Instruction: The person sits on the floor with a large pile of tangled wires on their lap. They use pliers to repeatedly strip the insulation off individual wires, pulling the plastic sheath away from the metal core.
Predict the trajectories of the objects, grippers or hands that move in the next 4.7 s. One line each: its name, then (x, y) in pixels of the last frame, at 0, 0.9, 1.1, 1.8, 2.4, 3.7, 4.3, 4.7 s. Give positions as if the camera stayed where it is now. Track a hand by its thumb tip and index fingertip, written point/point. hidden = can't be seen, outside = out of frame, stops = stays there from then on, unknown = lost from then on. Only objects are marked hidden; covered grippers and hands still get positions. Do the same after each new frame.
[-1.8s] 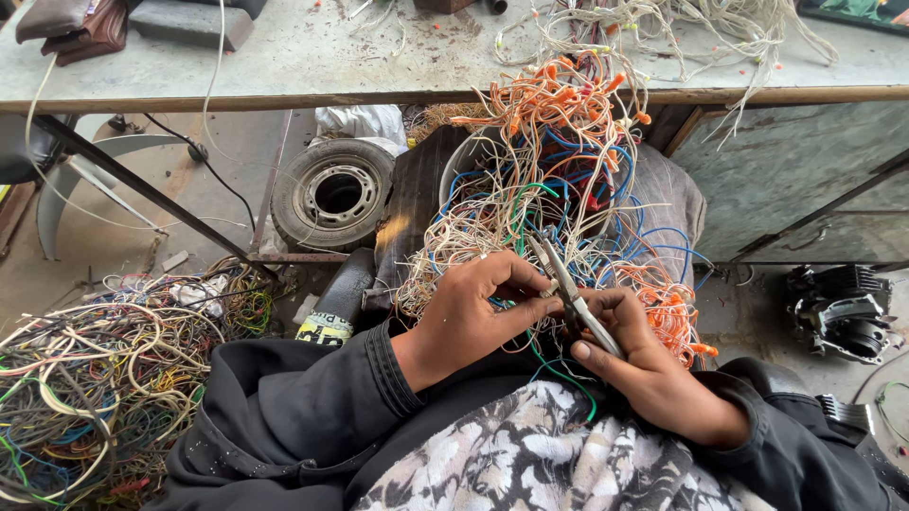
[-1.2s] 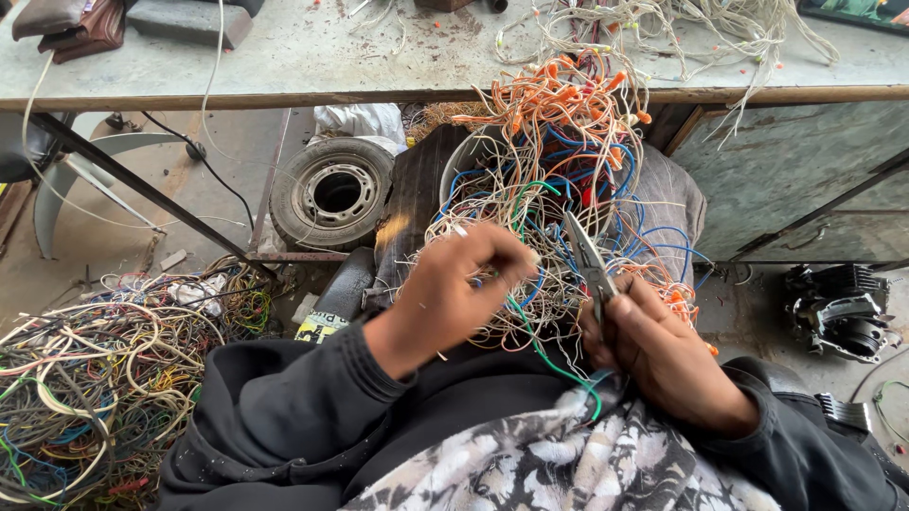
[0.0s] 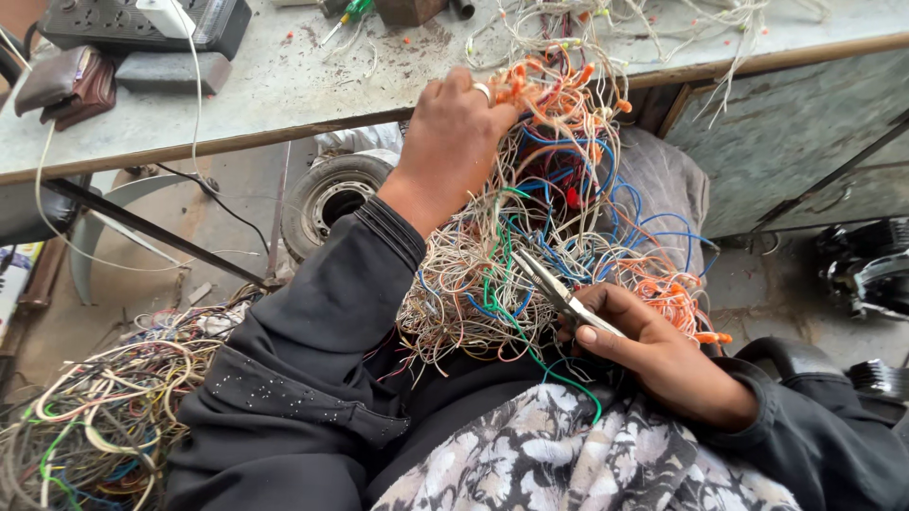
long-nose metal pliers: (561, 298) (562, 298) (566, 299) (568, 287) (546, 280) (577, 282) (577, 291) (582, 295)
tangled wire bunch with orange connectors: (557, 121) (577, 114) (585, 115) (560, 121) (524, 139) (531, 130) (569, 119) (573, 110)
left hand: (494, 130)/(504, 125) (527, 129)/(546, 111) (536, 131)/(555, 113) (496, 222)/(492, 201) (515, 293)/(516, 272) (447, 194)/(447, 184) (533, 138)/(533, 120) (522, 132)/(534, 109)
right hand: (582, 332)/(569, 323) (583, 332)/(574, 325) (584, 334)/(572, 321) (592, 327)/(570, 310) (568, 312)/(552, 304) (580, 319)/(558, 315) (577, 330)/(549, 298) (586, 326)/(554, 286)

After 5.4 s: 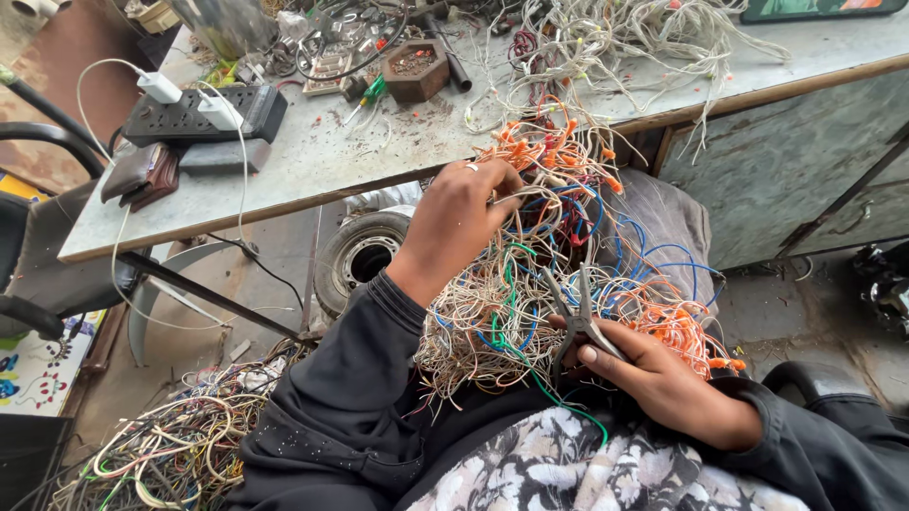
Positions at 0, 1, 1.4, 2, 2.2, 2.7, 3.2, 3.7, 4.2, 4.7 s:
long-nose metal pliers: (579, 324) (550, 324) (546, 327) (554, 333) (558, 335) (558, 327) (550, 336) (554, 340) stops
tangled wire bunch with orange connectors: (551, 163) (518, 191) (514, 191) (513, 190) (513, 191) (517, 189) (524, 180) (547, 171) (569, 170) (573, 171)
left hand: (519, 204)/(511, 188) (526, 333)/(521, 317) (524, 338)/(522, 319) (526, 349)/(527, 332) (527, 352)/(530, 337) (451, 259)/(448, 253) (464, 199)/(465, 186) (579, 226)/(586, 206) (545, 187)/(549, 182) (529, 188)/(561, 165)
right hand: (585, 354)/(559, 333) (556, 363)/(541, 338) (551, 364)/(534, 339) (548, 373)/(546, 375) (548, 374)/(555, 382) (558, 361)/(562, 378) (561, 369)/(563, 369) (566, 368)/(566, 374) stops

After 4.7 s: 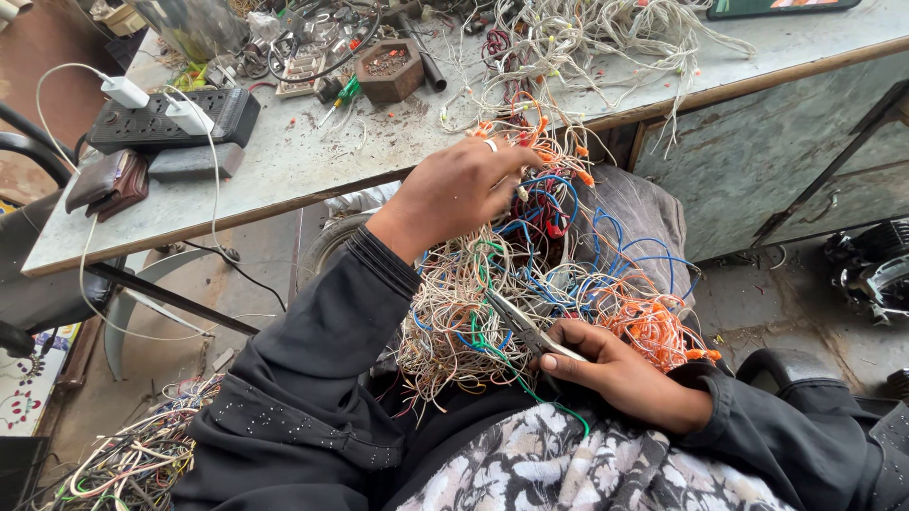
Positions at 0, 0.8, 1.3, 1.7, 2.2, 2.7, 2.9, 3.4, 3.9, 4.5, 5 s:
long-nose metal pliers: (534, 336) (534, 336) (538, 344) (526, 335) (515, 326) (511, 326) (512, 327) (518, 331) (541, 344) (534, 337) (535, 321)
tangled wire bunch with orange connectors: (544, 163) (544, 158) (527, 164) (500, 178) (480, 187) (479, 185) (479, 185) (473, 186) (472, 184) (476, 184) (478, 179)
left hand: (502, 182)/(533, 159) (500, 171)/(502, 162) (483, 158)/(493, 132) (447, 270)/(446, 255) (471, 330)/(464, 316) (483, 342)/(480, 328) (486, 343)/(482, 329) (488, 353)/(485, 341) (491, 368)/(494, 355) (497, 350)/(496, 336) (410, 252)/(397, 245)
right hand: (544, 361)/(551, 369) (545, 363)/(550, 369) (554, 372)/(547, 370) (548, 369)/(519, 346) (543, 374)/(520, 346) (544, 368)/(518, 344) (542, 359)/(515, 351) (545, 354)/(532, 366) (540, 385)/(541, 374) (538, 368)/(550, 386) (552, 360)/(547, 351)

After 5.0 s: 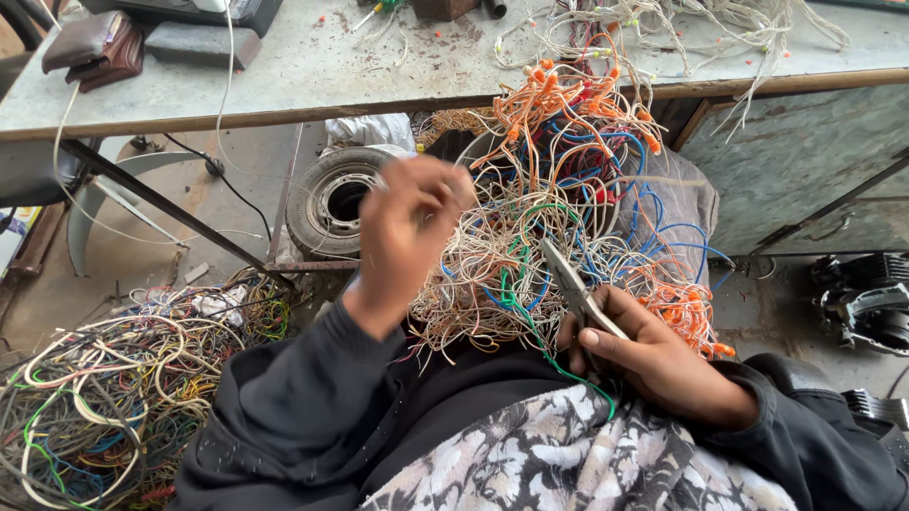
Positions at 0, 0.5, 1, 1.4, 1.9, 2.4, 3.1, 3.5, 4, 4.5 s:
long-nose metal pliers: (577, 294) (567, 324) (588, 311) (571, 302) (558, 297) (556, 293) (576, 297) (588, 286) (576, 304) (570, 315)
tangled wire bunch with orange connectors: (571, 125) (578, 126) (590, 122) (583, 143) (563, 159) (557, 160) (560, 157) (572, 144) (556, 135) (568, 133)
left hand: (470, 194)/(459, 183) (472, 149)/(478, 131) (517, 130)/(514, 119) (543, 262)/(542, 238) (532, 314)/(540, 292) (521, 314)/(534, 294) (524, 315)/(534, 302) (482, 145)/(477, 134) (484, 127)/(488, 116) (510, 122)/(501, 105)
right hand: (590, 336)/(583, 326) (583, 353)/(576, 348) (606, 344)/(577, 320) (592, 342)/(562, 316) (580, 335)/(549, 307) (575, 332)/(563, 326) (570, 330)/(570, 335) (591, 322)/(563, 319) (582, 335)/(547, 318) (574, 343)/(537, 327)

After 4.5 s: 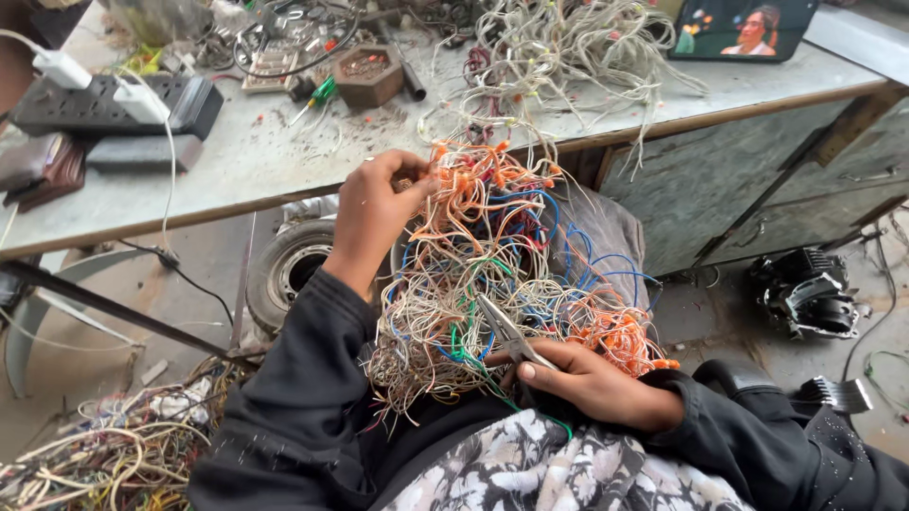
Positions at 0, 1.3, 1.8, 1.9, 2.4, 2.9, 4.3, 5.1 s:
long-nose metal pliers: (517, 345) (502, 336) (507, 343) (503, 345) (502, 344) (506, 351) (510, 352) (503, 366)
tangled wire bunch with orange connectors: (486, 185) (494, 236) (492, 249) (491, 251) (503, 257) (505, 259) (509, 250) (495, 244)
left hand: (434, 182)/(424, 169) (478, 330)/(475, 318) (465, 333)/(462, 314) (467, 336)/(464, 317) (474, 365)/(482, 352) (478, 376)/(491, 363) (427, 230)/(429, 217) (477, 323)/(479, 302)
right hand: (523, 371)/(490, 362) (511, 364)/(489, 347) (514, 375)/(499, 347) (511, 379)/(496, 349) (511, 380)/(521, 373) (515, 386)/(492, 349) (522, 387)/(516, 376) (520, 393)/(510, 382)

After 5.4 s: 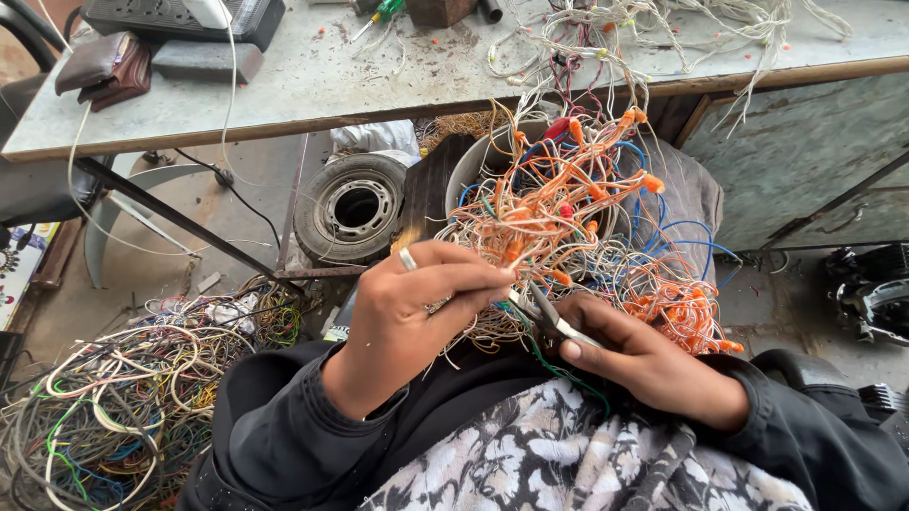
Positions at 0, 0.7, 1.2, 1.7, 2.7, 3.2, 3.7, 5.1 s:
long-nose metal pliers: (550, 321) (544, 315) (565, 318) (570, 310) (563, 334) (566, 300) (564, 297) (574, 305)
tangled wire bunch with orange connectors: (561, 199) (566, 208) (568, 210) (577, 196) (569, 187) (578, 193) stops
left hand: (499, 292)/(504, 271) (509, 338)/(524, 321) (519, 343)/(534, 334) (482, 147)/(479, 134) (502, 253)/(537, 223) (537, 285)/(554, 266) (538, 322)/(565, 309) (459, 170)/(455, 161)
right hand: (564, 346)/(545, 331) (570, 340)/(537, 323) (550, 359)/(548, 356) (581, 345)/(569, 336) (579, 362)/(563, 354) (592, 324)/(557, 305) (591, 324)/(556, 313) (587, 338)/(581, 329)

